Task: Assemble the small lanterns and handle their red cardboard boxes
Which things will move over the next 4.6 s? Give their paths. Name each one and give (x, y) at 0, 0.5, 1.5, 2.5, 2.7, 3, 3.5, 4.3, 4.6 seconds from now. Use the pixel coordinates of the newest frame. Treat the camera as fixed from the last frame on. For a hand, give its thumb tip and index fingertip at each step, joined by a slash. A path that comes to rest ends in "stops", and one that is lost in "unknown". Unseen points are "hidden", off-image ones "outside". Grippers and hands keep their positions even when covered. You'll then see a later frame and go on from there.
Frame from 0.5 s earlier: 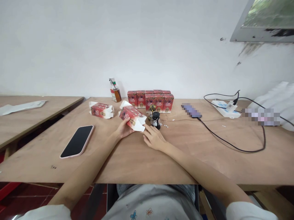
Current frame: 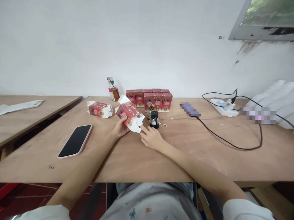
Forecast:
red cardboard box with both ends open: (130, 114) (127, 115) (102, 108) (102, 111) stops
small black lantern: (154, 119) (154, 119) (154, 119) (150, 122) (151, 119) (146, 123) (144, 127) (145, 127) (156, 125)
left hand: (128, 117)/(133, 116) (126, 116)/(128, 113) (104, 112)/(97, 109) (146, 128)/(144, 128) (141, 120)/(141, 121) (133, 113)/(133, 117) (137, 121)/(138, 122) (137, 121)/(134, 124) (137, 121)/(132, 126)
right hand: (142, 137)/(141, 136) (145, 133)/(143, 131) (147, 132)/(144, 126) (149, 127)/(151, 118) (149, 125)/(154, 115) (150, 122)/(152, 121) (151, 122)/(150, 124) (152, 123)/(152, 122) (164, 122)/(163, 121)

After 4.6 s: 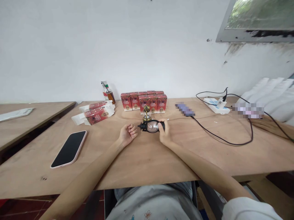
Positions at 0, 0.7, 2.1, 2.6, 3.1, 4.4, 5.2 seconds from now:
small black lantern: (152, 126) (182, 112) (182, 112) (144, 127) (146, 128) (145, 126) (140, 127)
left hand: (133, 123)/(128, 129) (157, 119)/(157, 123) (168, 124)/(166, 120) (149, 132)/(144, 124) (142, 129)/(145, 120) (151, 133)/(147, 120) (141, 129)/(146, 122)
right hand: (160, 123)/(159, 122) (190, 112)/(187, 114) (187, 114)/(183, 113) (150, 130)/(148, 126) (149, 132)/(153, 123) (152, 127)/(151, 122) (147, 132)/(150, 135)

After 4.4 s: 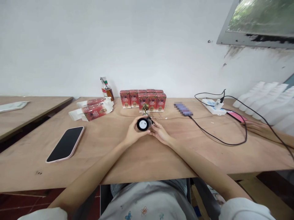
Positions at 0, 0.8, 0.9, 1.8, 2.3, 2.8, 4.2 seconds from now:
small black lantern: (143, 124) (139, 125) (138, 124) (139, 124) (130, 120) (131, 121) (132, 122)
left hand: (150, 131)/(146, 118) (140, 127)/(145, 120) (140, 127)/(146, 120) (143, 126)/(148, 121) (130, 124)/(136, 115) (132, 125)/(137, 117) (134, 125)/(138, 117)
right hand: (151, 125)/(149, 120) (146, 129)/(148, 133) (145, 130)/(147, 137) (145, 132)/(147, 132) (156, 123)/(156, 125) (158, 118)/(158, 119) (157, 118)/(156, 119)

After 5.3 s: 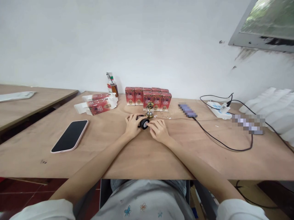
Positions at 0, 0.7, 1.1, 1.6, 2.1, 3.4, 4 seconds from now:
right hand: (151, 128)/(146, 124) (152, 128)/(147, 125) (148, 127)/(147, 127) (147, 127)/(148, 127) (160, 119)/(160, 120) (148, 129)/(148, 129) (148, 129)/(148, 129)

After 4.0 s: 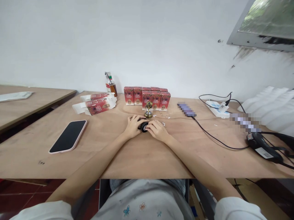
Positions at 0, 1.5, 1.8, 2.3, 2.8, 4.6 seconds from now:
small black lantern: (141, 124) (141, 124) (140, 124) (140, 124) (141, 124) (131, 117)
left hand: (142, 127)/(148, 121) (141, 128)/(148, 122) (142, 128)/(148, 122) (143, 128)/(149, 121) (144, 127)/(149, 121) (136, 118)/(141, 116)
right hand: (147, 128)/(147, 128) (146, 128)/(147, 130) (147, 128)/(147, 130) (146, 129)/(146, 129) (147, 129)/(146, 129) (170, 114)/(168, 118)

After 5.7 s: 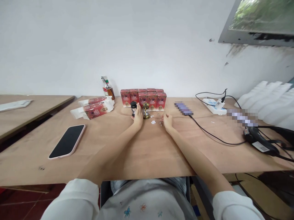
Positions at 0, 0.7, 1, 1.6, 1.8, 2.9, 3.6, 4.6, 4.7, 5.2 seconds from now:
red cardboard box containing a lantern: (125, 98) (125, 98) (125, 98) (125, 98) (125, 98) hidden (146, 124) (148, 123) stops
right hand: (164, 114)/(162, 117) (164, 113)/(162, 116) (164, 113)/(162, 116) (161, 114)/(160, 116) (163, 114)/(161, 116) (151, 122)/(152, 117) (156, 117)/(153, 116) (156, 113)/(152, 119) stops

